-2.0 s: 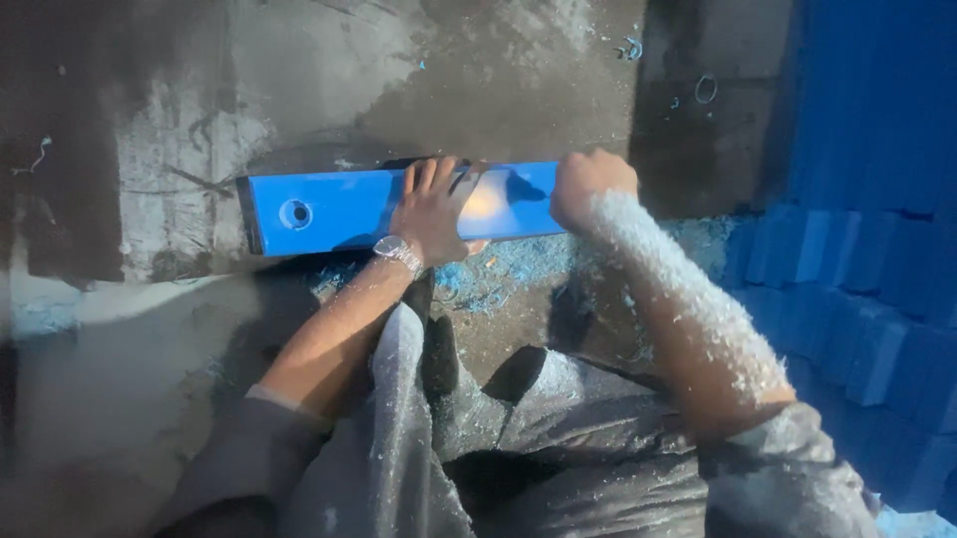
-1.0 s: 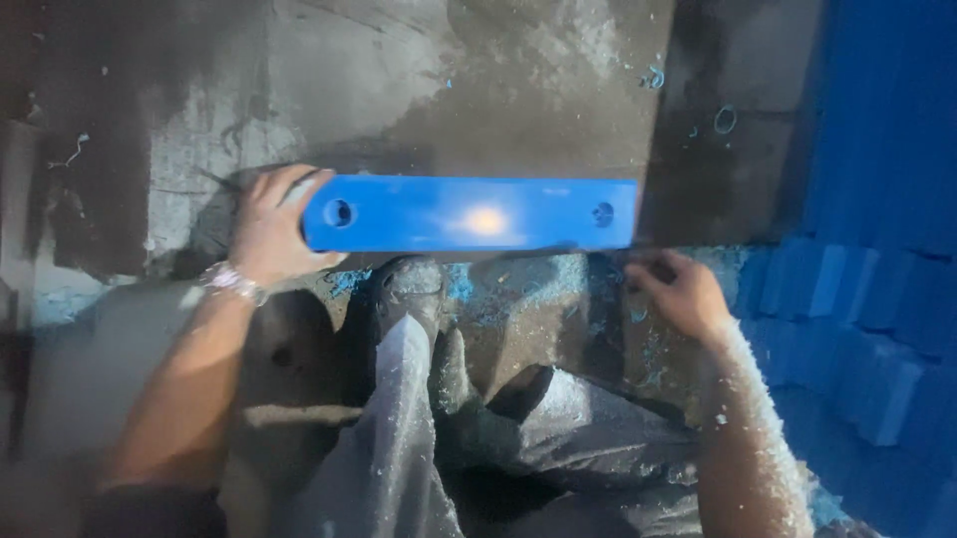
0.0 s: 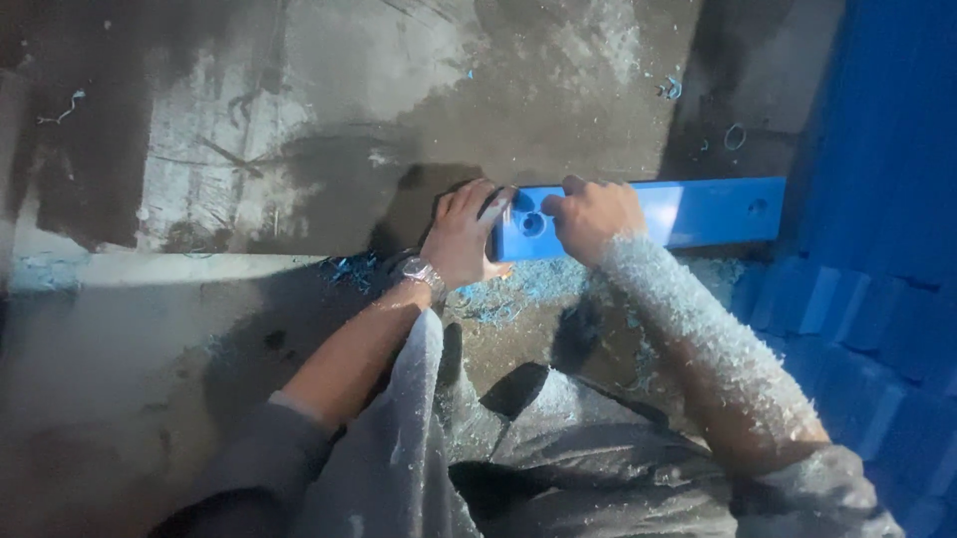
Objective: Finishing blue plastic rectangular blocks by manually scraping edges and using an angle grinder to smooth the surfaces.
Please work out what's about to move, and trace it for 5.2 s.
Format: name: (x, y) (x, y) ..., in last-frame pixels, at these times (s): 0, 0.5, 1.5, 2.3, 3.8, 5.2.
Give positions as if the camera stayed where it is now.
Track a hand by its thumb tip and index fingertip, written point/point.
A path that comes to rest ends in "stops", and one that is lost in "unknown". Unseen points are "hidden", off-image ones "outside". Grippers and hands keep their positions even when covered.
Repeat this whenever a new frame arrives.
blue plastic block with two holes: (640, 217) (636, 215) (629, 210) (537, 289) outside hidden
small hand scraper: (547, 211) (552, 223) (545, 211) (513, 329) (655, 445) hidden
left hand: (508, 271)/(511, 188) (503, 269)/(511, 185) (507, 263)/(508, 185) (399, 323)/(385, 231) (467, 350)/(461, 275) (325, 282)/(307, 243)
right hand: (562, 220)/(547, 214) (557, 229)/(555, 224) (554, 211)/(566, 207) (542, 282)/(529, 288) (663, 424)/(647, 397) (714, 328)/(700, 320)

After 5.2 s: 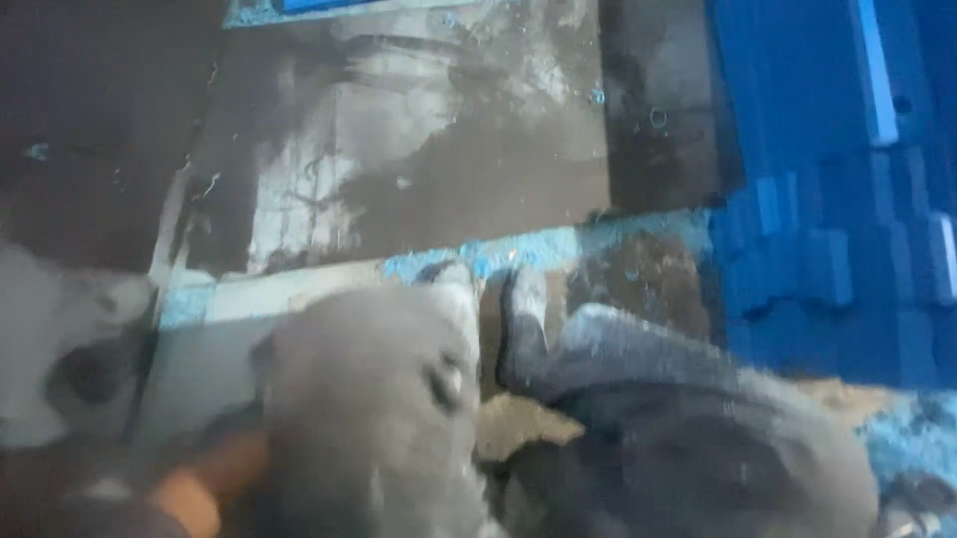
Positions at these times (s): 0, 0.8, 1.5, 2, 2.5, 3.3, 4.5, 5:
small hand scraper: hidden hidden hidden hidden (680, 378) outside outside (717, 396)
left hand: (368, 333)/(354, 312) (368, 253)/(361, 246) (243, 204)/(241, 193) (417, 239)/(407, 233) (374, 289)/(353, 290) (247, 430)/(231, 445) outside (519, 388)/(484, 371)
right hand: (684, 335)/(673, 333) (632, 284)/(621, 284) (667, 328)/(652, 323) (643, 358)/(642, 366) (671, 364)/(665, 365) (672, 524)/(680, 516) outside (696, 396)/(708, 393)

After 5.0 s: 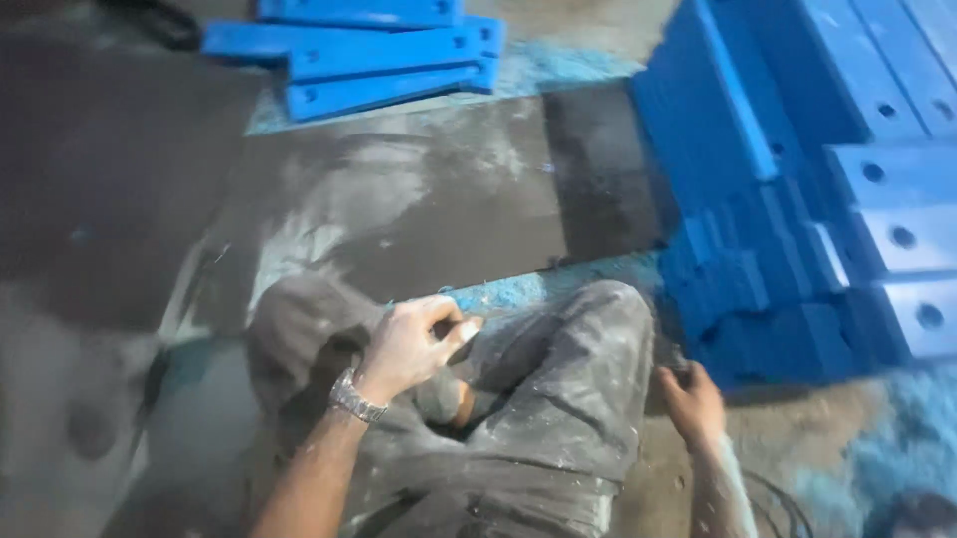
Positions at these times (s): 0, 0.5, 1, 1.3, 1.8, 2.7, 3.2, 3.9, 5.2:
small hand scraper: (677, 363) (624, 405) (636, 410) stops
corded angle grinder: (920, 519) (920, 519) (920, 519) (869, 534) (823, 496) (664, 433) (650, 401) (670, 410) (670, 410)
left hand: (476, 324)/(454, 325) (492, 325)/(472, 328) (471, 332)/(454, 334) (461, 326)/(444, 328) (476, 330)/(458, 328) (492, 338)/(476, 338) (482, 343)/(467, 344) (215, 412)/(216, 407) unknown
right hand: (661, 368)/(674, 366) (627, 415)/(634, 401) (788, 496)/(833, 525) outside (791, 493)/(780, 497) (649, 464)/(655, 459) (662, 417)/(660, 413) (598, 484)/(610, 490) (804, 331)/(881, 288)

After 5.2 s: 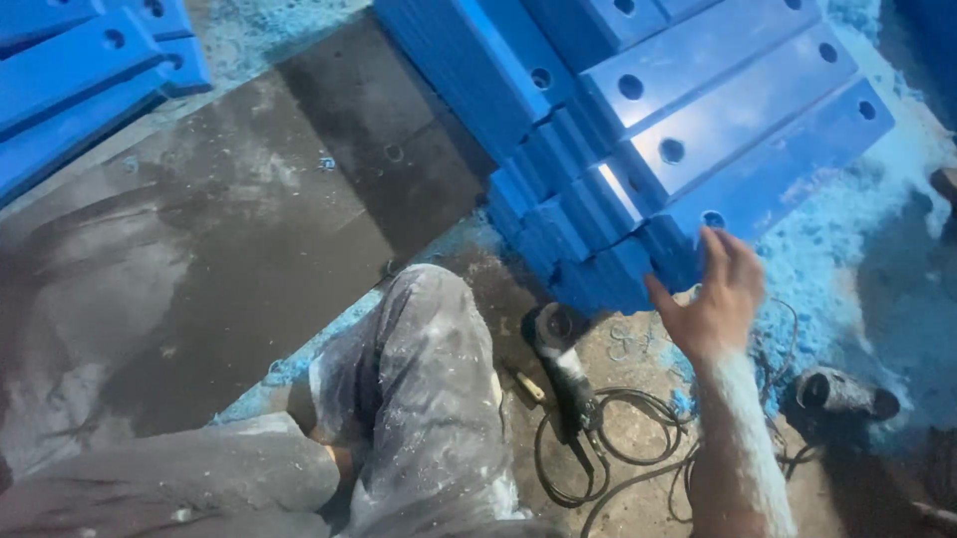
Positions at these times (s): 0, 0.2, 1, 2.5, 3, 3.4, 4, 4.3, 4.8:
corded angle grinder: (562, 374) (562, 374) (562, 374) (562, 374) (572, 362) (542, 337) (354, 297) (375, 298) (375, 290)
blue plastic block with two holes: (781, 169) (805, 174) (588, 324) (249, 259) (246, 263) (219, 275) (62, 313) stops
right hand: (649, 282)/(708, 225) (676, 270)/(698, 223) (614, 320)/(621, 288) (581, 384)/(623, 365) (572, 386)/(590, 375) (551, 361)/(548, 350) (381, 316)/(378, 299) (388, 322)/(395, 311) (390, 314)/(394, 303)

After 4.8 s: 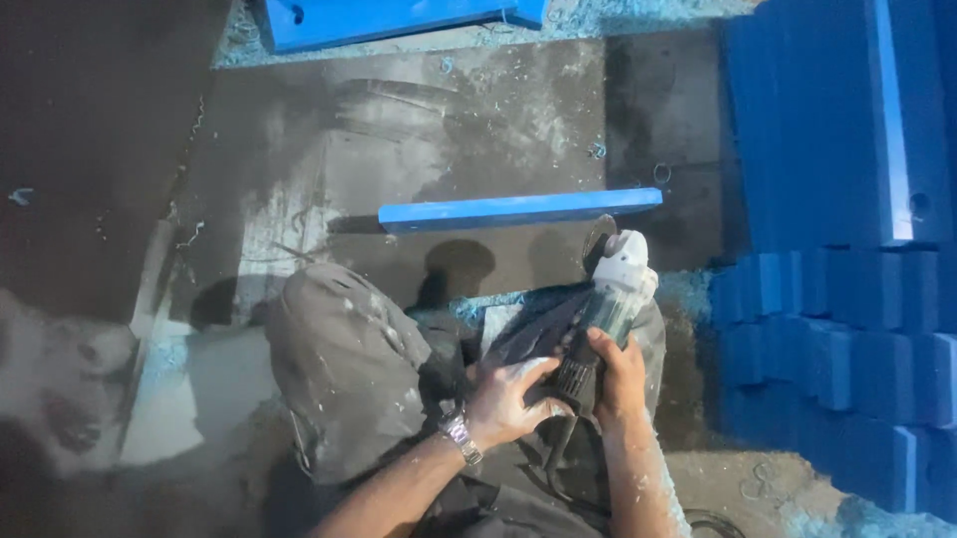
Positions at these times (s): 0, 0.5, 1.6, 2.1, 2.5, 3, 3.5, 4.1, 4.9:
corded angle grinder: (609, 309) (606, 286) (577, 233) (517, 230) (560, 229) (511, 228) (579, 235) (501, 258) (427, 276)
blue plastic block with two holes: (520, 209) (520, 209) (430, 216) (425, 213) (421, 211) (425, 213) (478, 213) (504, 227) (501, 236)
left hand: (564, 406)/(554, 361) (543, 347)/(534, 312) (426, 249)/(423, 227) (424, 246)/(421, 228) (422, 246)/(419, 226) (391, 240)/(395, 225) (387, 251)/(383, 231) (399, 249)/(396, 230) (397, 252)/(402, 235)
right hand: (594, 333)/(593, 321) (590, 326)/(608, 304) (588, 299)/(623, 267) (534, 306)/(574, 260) (569, 294)/(608, 262) (515, 299)/(554, 252) (594, 304)/(629, 273) (530, 314)/(574, 265) (476, 323)/(515, 275)

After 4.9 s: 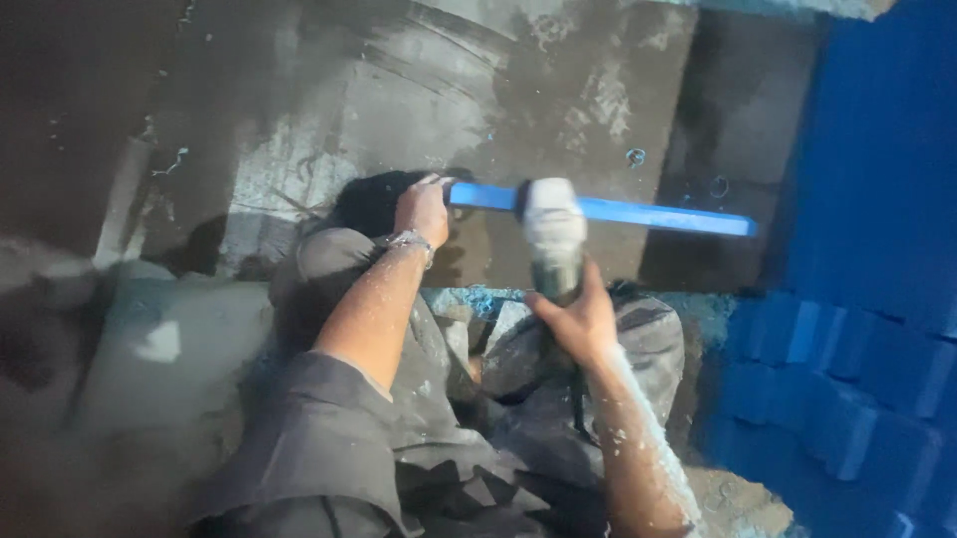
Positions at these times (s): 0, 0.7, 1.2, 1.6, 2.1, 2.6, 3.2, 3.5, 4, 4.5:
corded angle grinder: (555, 251) (507, 245) (708, 292) (673, 315) (526, 278) (683, 297) (777, 346) (779, 394) (690, 416) (682, 399)
blue plastic block with two holes: (598, 211) (611, 214) (600, 213) (608, 221) (621, 212) (594, 212) (590, 167) (605, 178) (521, 222) (516, 225)
left hand: (446, 205)/(454, 187) (458, 206)/(461, 182) (460, 211)/(459, 189) (466, 206)/(472, 180) (467, 213)/(484, 174) (448, 209)/(470, 170) (465, 170)/(445, 135) (579, 202)/(579, 150) (525, 268)/(538, 231) (519, 267)/(537, 235)
right hand: (532, 296)/(579, 251) (492, 297)/(538, 242) (670, 317)/(698, 292) (634, 351)/(669, 314) (505, 338)/(546, 278) (654, 325)/(674, 300) (741, 361)/(765, 337) (722, 424)/(765, 383) (627, 473)/(689, 413) (615, 453)/(671, 397)

